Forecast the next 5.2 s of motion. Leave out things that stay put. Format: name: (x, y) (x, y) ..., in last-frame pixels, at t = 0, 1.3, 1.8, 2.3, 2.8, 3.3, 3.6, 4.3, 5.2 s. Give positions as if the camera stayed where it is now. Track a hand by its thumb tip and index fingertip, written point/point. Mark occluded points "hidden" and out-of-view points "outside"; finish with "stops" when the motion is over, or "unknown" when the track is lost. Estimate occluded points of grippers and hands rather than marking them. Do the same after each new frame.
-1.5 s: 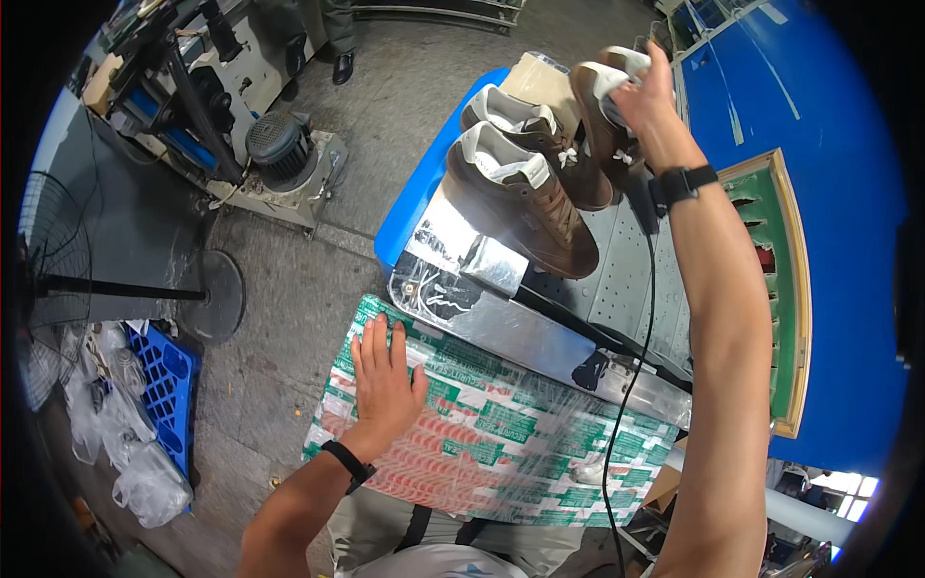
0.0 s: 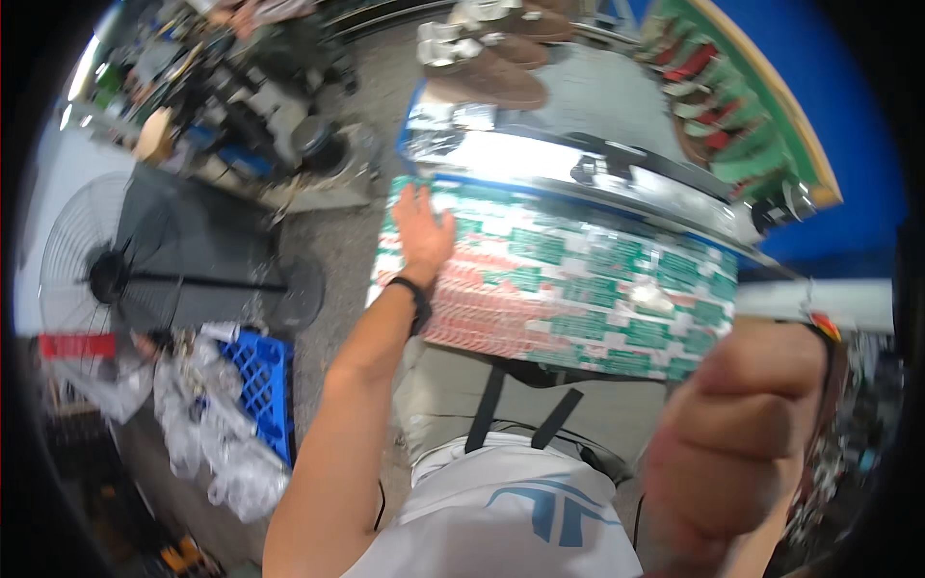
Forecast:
brown lace-up shoe on a green last: (695, 142) (647, 129) (659, 109) (524, 282) (527, 288) (524, 286) (524, 288) (543, 319) (527, 294)
awl with a white wrapped handle: (650, 298) (650, 298) (650, 298) (650, 298) (614, 303) (629, 321) (629, 321) (629, 321) (632, 307)
left hand: (445, 214)/(420, 188) (420, 226)/(400, 197) (421, 228)/(400, 199) (423, 219)/(403, 196) (519, 292)/(516, 279) (519, 305)/(511, 306) (527, 273)/(520, 262) (558, 452)/(557, 451) (533, 380)/(533, 373)
right hand: (554, 510)/(647, 453) (639, 108)/(666, 123) (671, 99)/(656, 107) (517, 296)/(540, 277) (618, 318)/(620, 283) (542, 296)/(549, 267) (538, 306)/(544, 291) (562, 302)/(579, 269) (615, 309)/(626, 290)

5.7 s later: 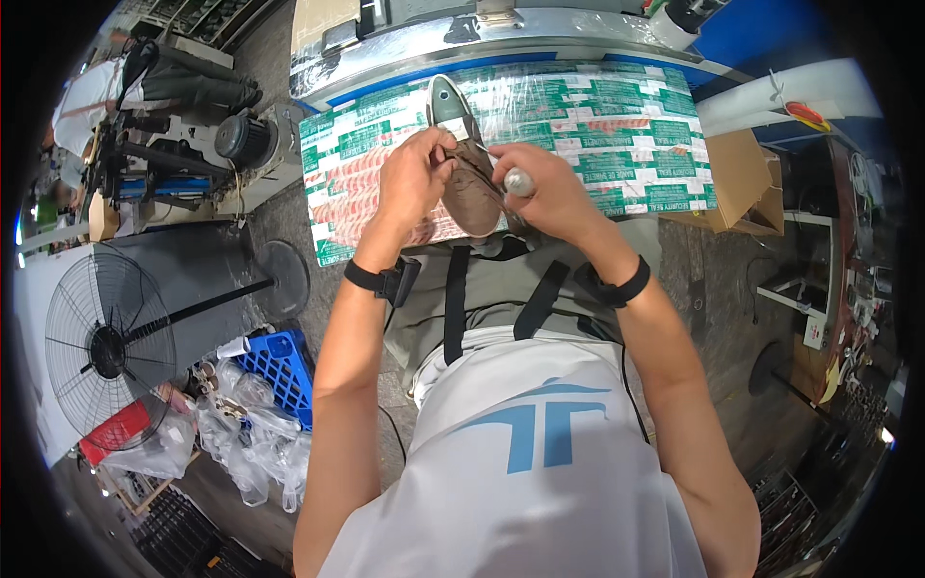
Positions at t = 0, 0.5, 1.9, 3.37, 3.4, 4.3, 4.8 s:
awl with a white wrapped handle: (517, 182) (546, 174) (510, 160) (657, 215) (645, 218) (477, 202) (446, 261)
left hand: (450, 165)/(450, 149) (448, 150)/(446, 140) (471, 167)/(465, 164) (431, 84)/(401, 58) (446, 102)/(421, 70) (465, 110)/(451, 72) (462, 107)/(449, 67)
right hand: (511, 185)/(502, 173) (545, 185)/(534, 169) (481, 168)/(484, 157) (699, 184)/(658, 176) (680, 184)/(630, 180) (479, 210)/(470, 150) (444, 286)/(429, 241)

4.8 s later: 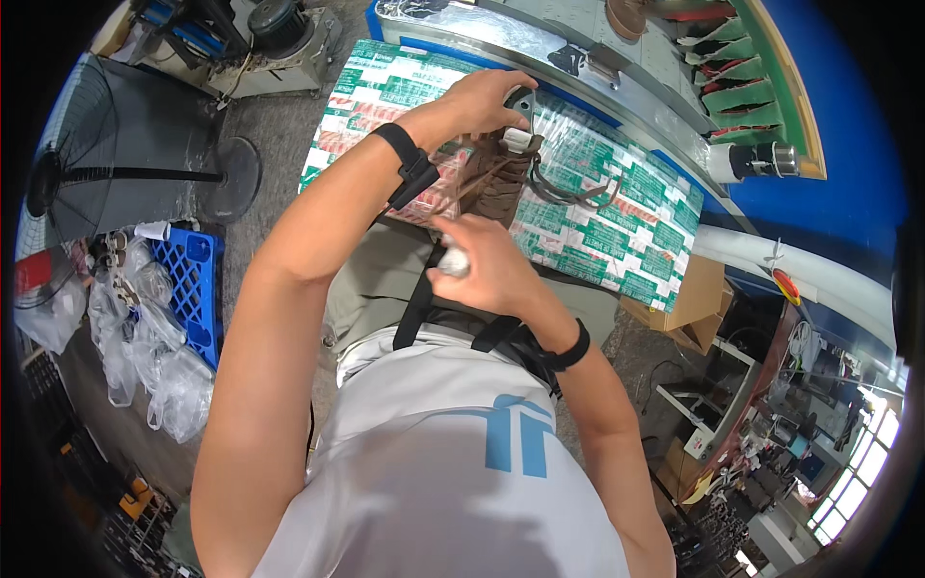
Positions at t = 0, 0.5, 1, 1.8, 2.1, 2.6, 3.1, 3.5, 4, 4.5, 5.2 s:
awl with a white wrapped handle: (454, 260) (534, 235) (563, 308) (525, 264) (533, 281) (538, 264) (533, 259) (550, 246) (510, 226) (476, 222) (619, 226)
left hand: (525, 121)/(537, 80) (529, 122)/(530, 84) (530, 121)/(533, 82) (529, 121)/(529, 84) (532, 120)/(531, 84) (494, 182)/(490, 148) (483, 230)/(479, 223) (478, 133)/(477, 122) (520, 126)/(507, 95) (509, 134)/(500, 101) (505, 163)/(475, 122)
right hand: (430, 279)/(432, 227) (511, 238)/(539, 187) (548, 318)/(555, 273) (508, 268)/(540, 213) (512, 291)/(537, 233) (524, 265)/(549, 215) (519, 257)/(555, 204) (528, 249)/(551, 192) (492, 233)/(516, 176) (448, 235)/(463, 192) (601, 217)/(634, 205)

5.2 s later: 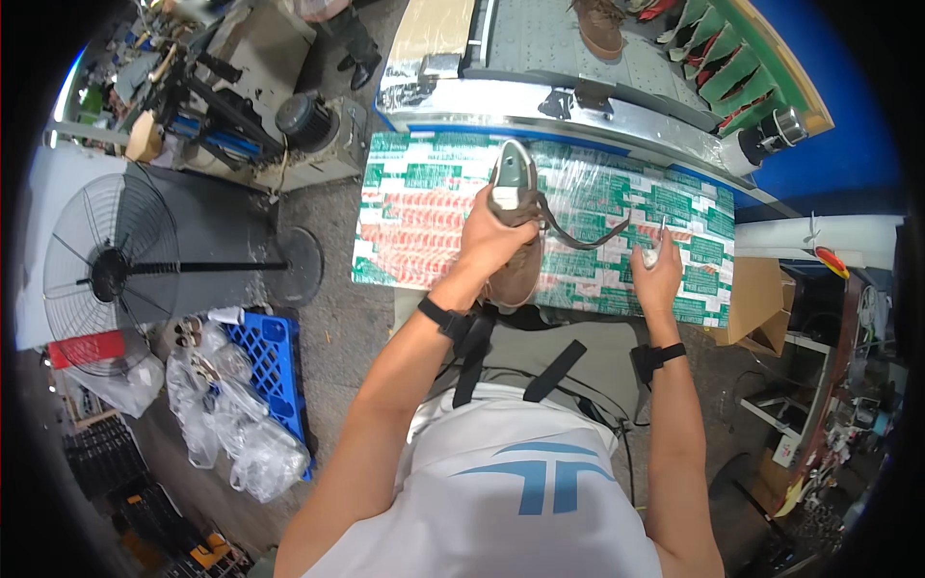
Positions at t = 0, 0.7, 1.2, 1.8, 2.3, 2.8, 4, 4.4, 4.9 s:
brown lace-up shoe on a green last: (512, 224) (416, 62) (414, 20) hidden hidden hidden hidden hidden hidden
brown lace-up shoe on a green last: (598, 26) (598, 26) (598, 26) (569, 24) (575, 1) (522, 229) (518, 244) stops
left hand: (529, 223)/(495, 189) (406, 29)/(410, 33) (411, 3)/(389, 15) (563, 7)/(548, 6) outside (524, 252)/(511, 229) (486, 246)/(485, 237) (498, 243)/(495, 234) (496, 260)/(494, 253)
right hand: (636, 249)/(666, 228) (629, 262)/(664, 231) (622, 262)/(656, 228) (606, 262)/(645, 230) (609, 260)/(650, 229) (625, 254)/(658, 222) (536, 228)/(541, 226) (534, 231)/(530, 219) (531, 228)/(530, 220)

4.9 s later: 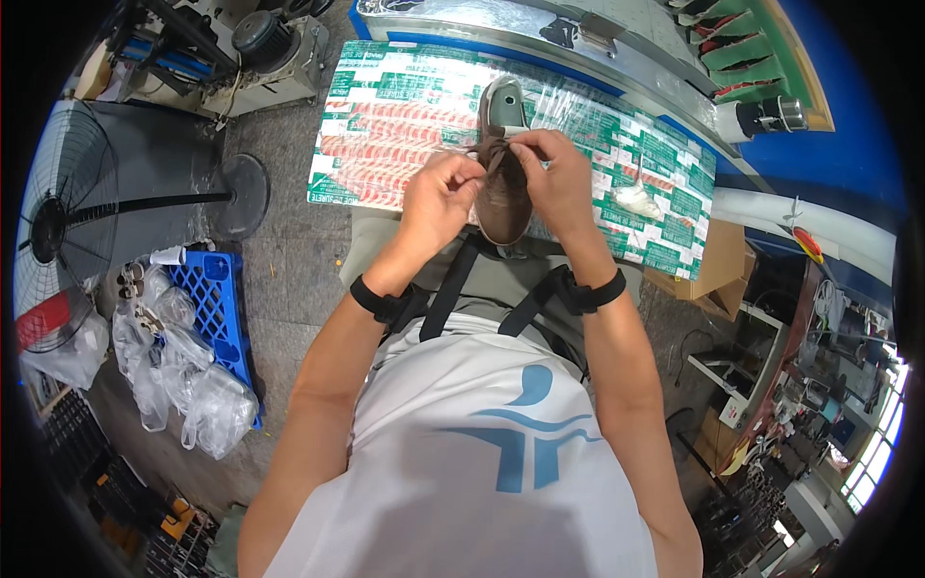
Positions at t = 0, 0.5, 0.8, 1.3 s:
left hand: (476, 181)/(475, 173) (472, 201)/(481, 186) (488, 174)/(485, 161) (497, 193)/(492, 191)

